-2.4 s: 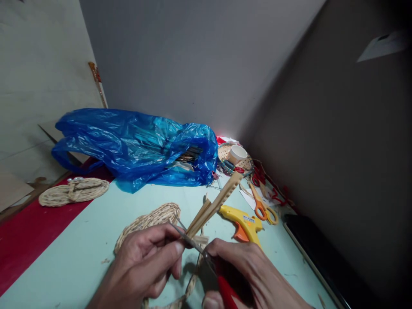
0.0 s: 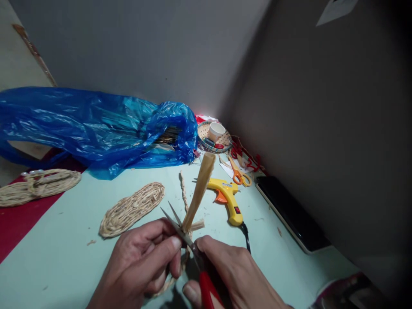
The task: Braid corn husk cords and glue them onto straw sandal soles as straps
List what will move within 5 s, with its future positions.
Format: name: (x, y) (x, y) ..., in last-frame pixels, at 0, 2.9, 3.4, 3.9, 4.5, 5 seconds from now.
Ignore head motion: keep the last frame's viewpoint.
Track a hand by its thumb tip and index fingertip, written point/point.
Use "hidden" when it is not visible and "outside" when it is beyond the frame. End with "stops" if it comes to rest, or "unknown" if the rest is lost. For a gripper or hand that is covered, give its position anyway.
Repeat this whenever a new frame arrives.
red-handled scissors: (201, 267) (264, 218) stops
braided corn husk cord: (180, 271) hidden hidden (197, 265) (186, 278) (200, 278)

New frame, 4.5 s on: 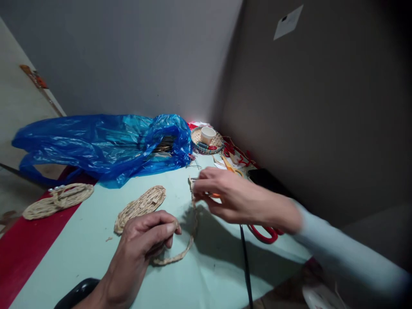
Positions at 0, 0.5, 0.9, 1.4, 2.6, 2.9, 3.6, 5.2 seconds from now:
braided corn husk cord: (186, 251) (196, 248) (169, 243) (182, 254) (192, 226) (189, 212) (193, 204) (206, 188)
left hand: (178, 221)/(178, 231) (195, 228)/(191, 239) (193, 234)/(187, 257) (188, 220)/(192, 222) (183, 205)/(186, 225) (189, 210)/(185, 232) (179, 206)/(180, 218) unknown

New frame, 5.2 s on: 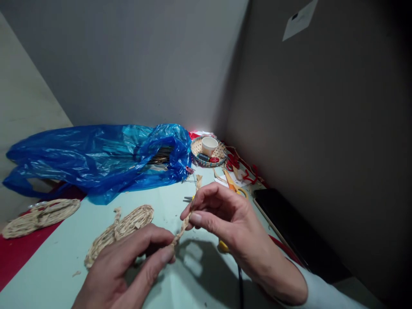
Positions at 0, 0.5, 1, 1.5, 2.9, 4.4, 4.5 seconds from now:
braided corn husk cord: (179, 234) (166, 231) (125, 220) (136, 190) (169, 186) (167, 234) (167, 234)
oval woven straw sole: (122, 228) (122, 228) (122, 228) (122, 228) (134, 249) (132, 254) (132, 254)
right hand: (187, 215)/(196, 210) (191, 214)/(193, 201) (152, 234)/(161, 240) (155, 205)/(161, 216) (159, 221)/(166, 217) (165, 244)/(160, 241) (166, 244)/(159, 241)

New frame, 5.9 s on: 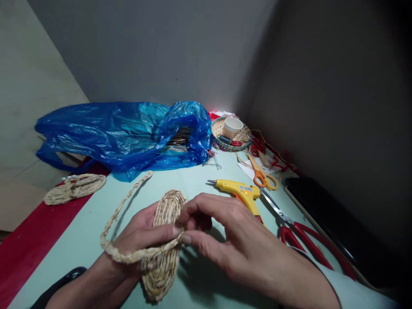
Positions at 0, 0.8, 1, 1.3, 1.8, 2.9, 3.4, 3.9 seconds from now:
braided corn husk cord: (116, 255) (129, 194) (122, 202) (120, 217) (117, 247) (110, 249) (116, 202) (116, 202)
oval woven straw sole: (164, 244) (166, 241) (163, 243) (164, 240) (164, 234) (163, 231) (160, 222) (158, 213)
right hand: (184, 235)/(185, 236) (184, 221)/(191, 230) (182, 224)/(188, 233) (194, 203)/(195, 216) (187, 234)/(182, 233) (194, 236)/(182, 230) unknown

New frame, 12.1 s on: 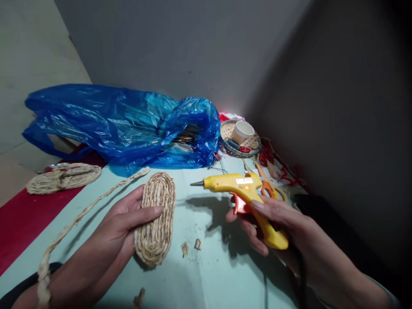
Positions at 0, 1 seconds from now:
braided corn husk cord: (70, 227) (166, 201)
yellow hot glue gun: (245, 192) (236, 205)
left hand: (168, 212)/(165, 177) (166, 212)/(169, 187)
right hand: (248, 196)/(231, 217) (170, 255)/(170, 268)

